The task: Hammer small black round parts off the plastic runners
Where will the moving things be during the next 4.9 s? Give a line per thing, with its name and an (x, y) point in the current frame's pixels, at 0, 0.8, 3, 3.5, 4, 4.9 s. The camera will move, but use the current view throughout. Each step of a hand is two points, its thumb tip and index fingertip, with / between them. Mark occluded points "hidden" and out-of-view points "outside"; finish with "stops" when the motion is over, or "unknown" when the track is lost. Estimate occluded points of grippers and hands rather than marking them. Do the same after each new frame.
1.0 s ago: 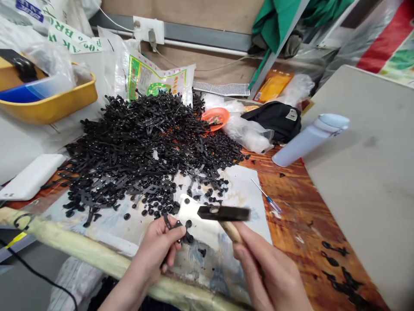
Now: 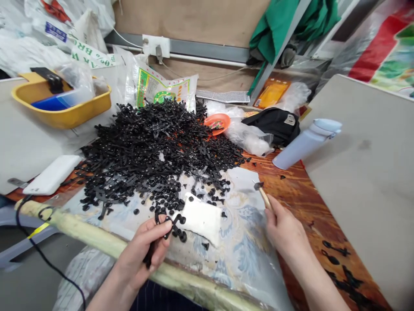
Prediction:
hammer with wooden handle: (266, 201) (280, 234) stops
black plastic runner with round ends: (167, 225) (148, 244) hidden hidden hidden hidden
black branched plastic runner: hidden hidden (200, 200) (205, 277) (176, 265) (183, 242)
left hand: (172, 221)/(166, 236) (148, 240)/(145, 254) (176, 224)/(174, 203) unknown
right hand: (269, 209)/(267, 196) (218, 223)/(212, 211) (212, 211)/(215, 224) (218, 284)/(215, 288) (204, 271)/(197, 272) (209, 199)/(203, 196)

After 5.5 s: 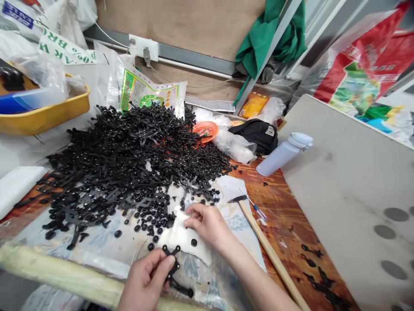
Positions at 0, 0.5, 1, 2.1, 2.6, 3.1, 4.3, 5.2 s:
hammer with wooden handle: (264, 241) (264, 241) (264, 241) (264, 241) (264, 241) (254, 221) (256, 220) (230, 242)
black branched plastic runner: (174, 270) (173, 268) (173, 268) hidden (175, 269) (183, 265) (198, 259) (194, 262)
right hand: (185, 222)/(184, 219) (217, 214)/(212, 216) (184, 237)/(181, 235) (219, 212)/(212, 213) (193, 239)/(193, 246) (256, 225)/(257, 222) (259, 228)/(257, 223) (242, 265)/(225, 234)

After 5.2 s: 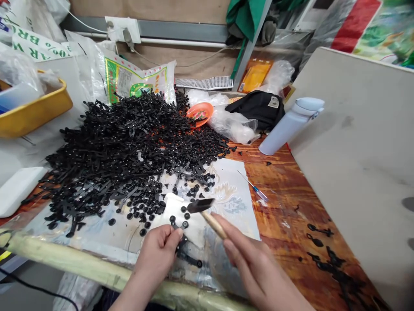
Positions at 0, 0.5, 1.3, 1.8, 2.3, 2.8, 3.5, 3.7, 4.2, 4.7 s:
hammer with wooden handle: (215, 225) (206, 236) (212, 239) (215, 237) (215, 237) (215, 237) (213, 237) (212, 233) (188, 225) (189, 224)
black branched plastic runner: (182, 245) (182, 245) (157, 236) (159, 232) (159, 231) (158, 232) (158, 232) (158, 234) (155, 237) (155, 236)
small black round cap: (185, 225) (185, 225) (174, 229) stops
left hand: (183, 229)/(171, 248) (182, 229)/(170, 247) (171, 223)/(154, 232) (173, 222)/(158, 233) (173, 221)/(157, 232) (170, 220)/(155, 232) (173, 222)/(157, 232) (174, 223)/(157, 233) stops
right hand: (227, 248)/(210, 218) (220, 252)/(207, 226) (225, 254)/(209, 240) (224, 252)/(208, 239) (224, 251)/(210, 238) (224, 252)/(210, 237) (225, 255)/(211, 238) (226, 252)/(209, 228) (206, 241)/(190, 217) (208, 240)/(192, 215)

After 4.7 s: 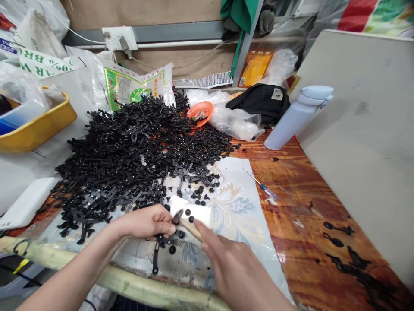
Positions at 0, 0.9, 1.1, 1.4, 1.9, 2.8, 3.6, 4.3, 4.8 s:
hammer with wooden handle: (192, 229) (249, 203) (280, 247) (280, 247) (280, 247) (247, 203) (251, 199) (219, 222) (208, 228)
black branched plastic runner: (160, 241) (171, 226) (177, 216) (176, 230) (185, 263) (176, 240) (177, 245) (177, 248) (173, 250)
left hand: (179, 230)/(165, 238) (181, 210)/(172, 225) (170, 206)/(177, 211) (165, 223)/(180, 224) (193, 272)/(179, 283) (184, 222)/(177, 233) (185, 224)/(178, 235) (186, 225)/(179, 242) (182, 224)/(175, 240)
right hand: (214, 245)/(197, 218) (254, 214)/(253, 198) (209, 244)/(205, 222) (171, 253)/(171, 248) (204, 270)/(196, 272) (253, 212)/(255, 212) (259, 209)/(256, 207) (230, 233)/(215, 217) (226, 245)/(208, 220)

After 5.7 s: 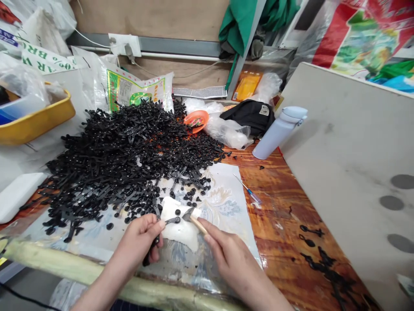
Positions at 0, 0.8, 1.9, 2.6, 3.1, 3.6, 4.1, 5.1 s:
hammer with wooden handle: (199, 225) (207, 230) (209, 229) (209, 229) (190, 212) (194, 204) (194, 207) (231, 195)
black branched plastic runner: (157, 233) (169, 223) (170, 224) (170, 225) (168, 224) (167, 225) (166, 224) (165, 220)
left hand: (168, 221)/(160, 239) (174, 215)/(165, 228) (174, 217)/(162, 228) (176, 217)/(164, 229) (179, 219)/(164, 230) (176, 220)/(162, 228) (171, 221)/(162, 226) (170, 219)/(160, 223)
right hand: (210, 235)/(195, 217) (217, 245)/(203, 226) (220, 245)/(205, 225) (220, 246)/(205, 226) (207, 225)/(190, 203) (210, 223)/(194, 199) (212, 223)/(194, 200) (237, 206)/(235, 194)

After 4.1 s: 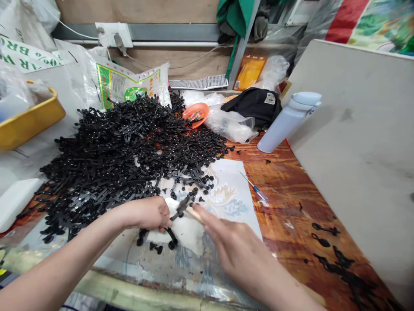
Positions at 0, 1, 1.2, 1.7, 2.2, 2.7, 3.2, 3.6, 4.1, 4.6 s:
hammer with wooden handle: (195, 213) (235, 195) (270, 240) stops
black branched plastic runner: (166, 231) (164, 226) (165, 225) (166, 223) (167, 226) (168, 225) (169, 226) (171, 228) (171, 227) (172, 224)
left hand: (172, 226)/(161, 233) (170, 225)/(160, 229) (174, 224)/(160, 227) (175, 220)/(163, 230) (175, 224)/(164, 234) (179, 221)/(163, 231) stops
right hand: (215, 229)/(194, 204) (242, 206)/(239, 192) (220, 209)/(217, 196) (182, 217)/(182, 216) (182, 216)/(181, 215) (184, 215)/(181, 214) (184, 215)/(181, 213) (190, 216)/(188, 207) (189, 216)/(184, 214) (188, 216)/(185, 217)

